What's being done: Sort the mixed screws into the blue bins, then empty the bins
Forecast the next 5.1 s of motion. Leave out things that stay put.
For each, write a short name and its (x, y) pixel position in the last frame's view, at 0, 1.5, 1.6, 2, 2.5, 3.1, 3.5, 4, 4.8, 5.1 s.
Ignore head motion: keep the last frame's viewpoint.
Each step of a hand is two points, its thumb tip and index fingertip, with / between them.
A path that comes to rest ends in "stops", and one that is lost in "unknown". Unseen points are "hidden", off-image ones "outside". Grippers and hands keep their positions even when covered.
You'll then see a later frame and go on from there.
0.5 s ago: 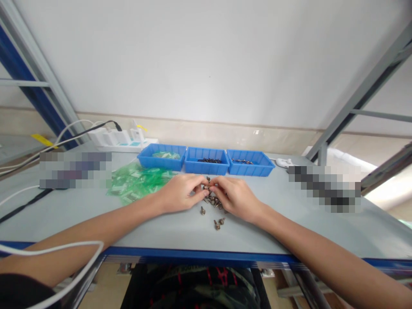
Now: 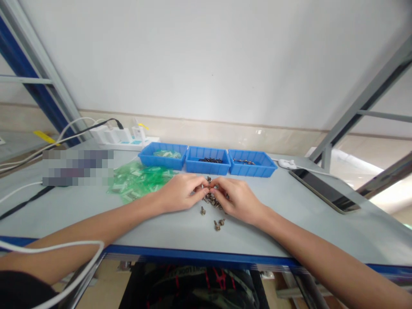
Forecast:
silver thumb screw: (209, 186) (208, 195) (208, 195) (209, 195) (212, 199) (209, 192) (209, 190) (218, 176) hidden hidden
left hand: (208, 191)/(206, 193) (204, 196)/(200, 201) (205, 197)/(200, 202) (207, 196)/(201, 201) (208, 200)/(204, 206) (206, 192)/(200, 199) (206, 192)/(202, 197) (206, 193)/(208, 192) (174, 175)/(170, 179) (170, 196)/(165, 192)
right hand: (213, 191)/(211, 191) (211, 197)/(214, 204) (211, 199)/(215, 207) (212, 197)/(219, 207) (215, 203)/(224, 214) (213, 196)/(210, 195) (214, 192)/(211, 192) (224, 178)/(222, 179) (231, 172)/(228, 173) (220, 187)/(216, 187)

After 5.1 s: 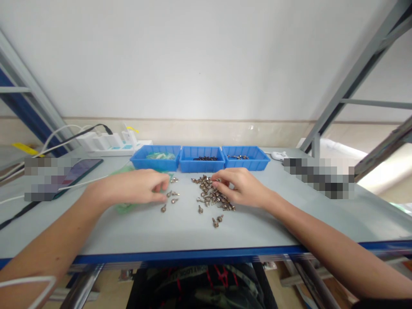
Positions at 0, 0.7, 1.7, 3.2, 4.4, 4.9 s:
silver thumb screw: (164, 208) (174, 204) (183, 196) (203, 203) (203, 198) (203, 198)
left hand: (165, 197)/(160, 194) (173, 210)/(164, 210) (179, 200)/(172, 207) (196, 210)/(194, 214) (199, 202)/(199, 205) (198, 202)/(197, 204)
right hand: (214, 184)/(211, 184) (214, 188)/(211, 186) (213, 191)/(211, 190) (204, 204)/(202, 203) (209, 198)/(207, 196) (210, 200)/(208, 200)

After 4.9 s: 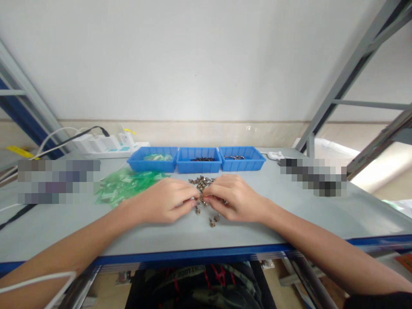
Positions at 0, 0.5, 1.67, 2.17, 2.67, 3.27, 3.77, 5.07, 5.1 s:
silver thumb screw: (200, 198) (233, 149) hidden hidden hidden hidden hidden hidden hidden
silver thumb screw: hidden (181, 196) (200, 195) (218, 170) hidden hidden hidden hidden hidden
left hand: (195, 202)/(194, 205) (183, 185)/(183, 187) (200, 193)/(200, 197) (192, 191)/(202, 191) (181, 202)/(189, 199) (178, 191)/(179, 197) (187, 172)/(181, 167) (172, 189)/(170, 189) (172, 189)/(170, 190)
right hand: (207, 199)/(205, 200) (239, 153)/(236, 155) (206, 194)/(200, 194) (221, 175)/(214, 172) (234, 160)/(232, 154) (207, 197)/(203, 192) (189, 172)/(182, 172) (201, 186)/(198, 183) (201, 186)/(198, 183)

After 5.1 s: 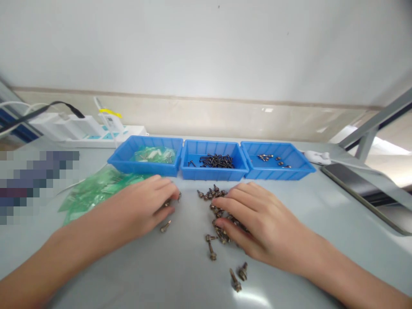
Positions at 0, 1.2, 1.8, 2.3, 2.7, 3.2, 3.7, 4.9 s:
silver thumb screw: (178, 197) (218, 227) hidden hidden hidden hidden hidden hidden
silver thumb screw: hidden hidden (181, 197) (206, 230) hidden hidden hidden hidden
silver thumb screw: (165, 227) (165, 227) (165, 227) (165, 227) (165, 227) (190, 216) (209, 220) (207, 219)
left hand: (173, 206)/(171, 206) (195, 226)/(198, 221) (181, 200)/(180, 203) (201, 228)/(201, 226) unknown
right hand: (220, 219)/(214, 209) (241, 232)/(223, 232) (238, 197)/(230, 189) (217, 234)/(219, 249) (297, 147)/(297, 145) (221, 217)/(219, 218) (215, 229)/(210, 225) (215, 225)/(210, 227)

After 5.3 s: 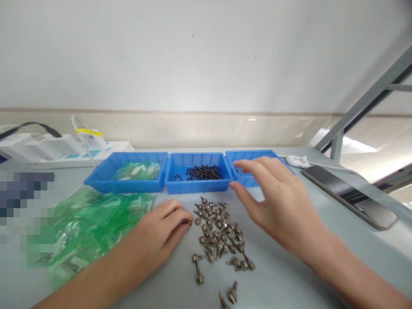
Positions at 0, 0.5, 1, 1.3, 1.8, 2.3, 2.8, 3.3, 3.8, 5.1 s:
silver thumb screw: (188, 222) (195, 238) hidden hidden hidden hidden hidden hidden hidden hidden
silver thumb screw: hidden hidden hidden hidden hidden hidden hidden (206, 209) (226, 181) hidden
left hand: (186, 221)/(194, 224) (191, 233)/(193, 210) (188, 223)/(191, 226) (189, 225)/(188, 220) (191, 227)/(199, 222) (189, 228)/(193, 233) (188, 230)/(199, 214) (187, 235)/(207, 214) (182, 233)/(202, 220) (190, 242)/(205, 236)
right hand: (238, 181)/(235, 167) (203, 239)/(199, 242) (206, 219)/(203, 210) (201, 231)/(200, 236) (217, 204)/(218, 198) (206, 226)/(205, 232) (244, 173)/(238, 162) (209, 211)/(211, 214) (233, 182)/(232, 185) (218, 211)/(212, 215)

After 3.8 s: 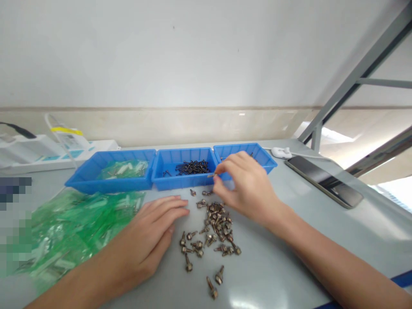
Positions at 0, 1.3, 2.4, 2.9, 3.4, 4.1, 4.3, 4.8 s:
silver thumb screw: hidden hidden hidden hidden hidden (183, 240) (183, 240) (219, 169)
left hand: (170, 227)/(190, 214) (178, 235)/(192, 228) (179, 239)/(184, 232) (177, 254)/(189, 255) (176, 253)/(184, 257) (174, 235)/(183, 243) (173, 239)/(186, 248) (177, 251)/(190, 230)
right hand: (218, 175)/(218, 178) (203, 204)/(198, 208) (216, 189)/(219, 197) (202, 212)/(203, 208) (191, 243)/(197, 244) (190, 240)/(194, 237) (190, 238)/(195, 242) (227, 171)/(225, 172)

